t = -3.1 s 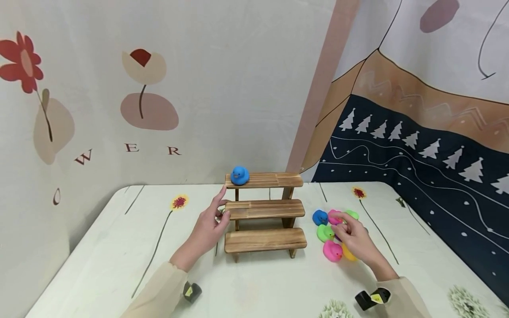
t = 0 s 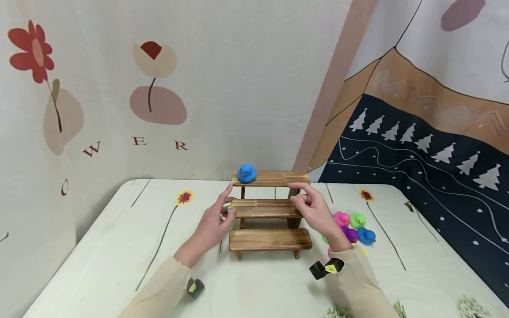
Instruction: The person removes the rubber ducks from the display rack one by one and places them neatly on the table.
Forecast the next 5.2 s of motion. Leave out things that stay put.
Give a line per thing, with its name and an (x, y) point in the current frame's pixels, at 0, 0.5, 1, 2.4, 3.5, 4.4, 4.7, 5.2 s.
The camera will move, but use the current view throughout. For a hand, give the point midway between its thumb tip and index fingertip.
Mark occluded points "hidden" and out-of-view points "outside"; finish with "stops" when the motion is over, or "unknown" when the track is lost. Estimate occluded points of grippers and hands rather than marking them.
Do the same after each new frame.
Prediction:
blue rubber duck: (247, 174) (247, 174) (247, 174) (247, 174) (246, 174) (249, 177) (252, 178) (258, 180)
right hand: (283, 192) (274, 190) (263, 186) (244, 170) (238, 167) (241, 172) (244, 173) (252, 176)

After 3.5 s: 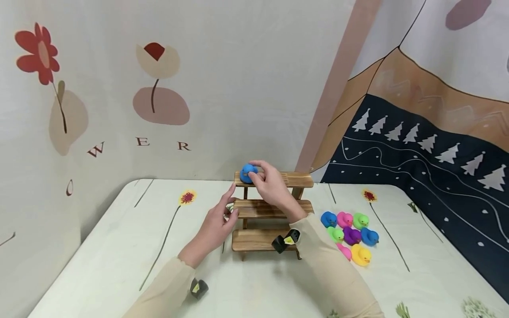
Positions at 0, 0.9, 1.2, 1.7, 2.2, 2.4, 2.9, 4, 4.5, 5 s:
blue rubber duck: (249, 174) (252, 177) (254, 178) (260, 181) (268, 182) (271, 182) (281, 184) (299, 187) (305, 188) (310, 188)
right hand: (241, 168) (244, 172) (247, 173) (254, 176) (261, 178) (265, 178) (274, 180) (294, 183) (301, 184) (307, 185)

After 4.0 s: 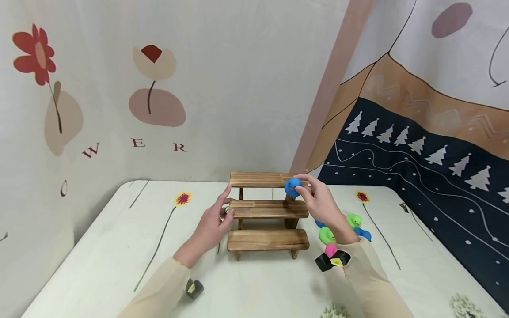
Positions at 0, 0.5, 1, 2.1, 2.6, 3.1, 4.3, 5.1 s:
blue rubber duck: (293, 187) (299, 188) (304, 189) (316, 193) (327, 199) (334, 207) (349, 220) (362, 228)
right hand: (289, 184) (295, 185) (301, 186) (313, 189) (324, 195) (330, 204) (345, 218) (358, 225)

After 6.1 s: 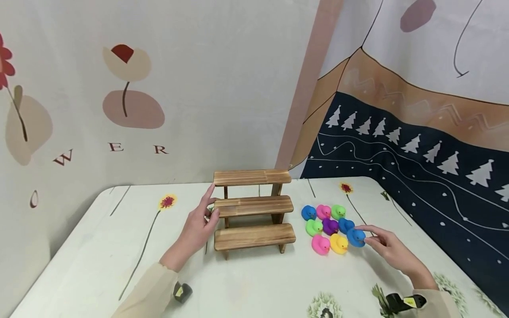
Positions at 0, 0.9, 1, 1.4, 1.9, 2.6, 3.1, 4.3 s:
blue rubber duck: (356, 238) (358, 252) (357, 252) (358, 252) (358, 250) (360, 242) (358, 241) (353, 241)
right hand: (353, 235) (357, 244) (355, 246) (357, 251) (358, 248) (360, 237) (357, 237) (350, 237)

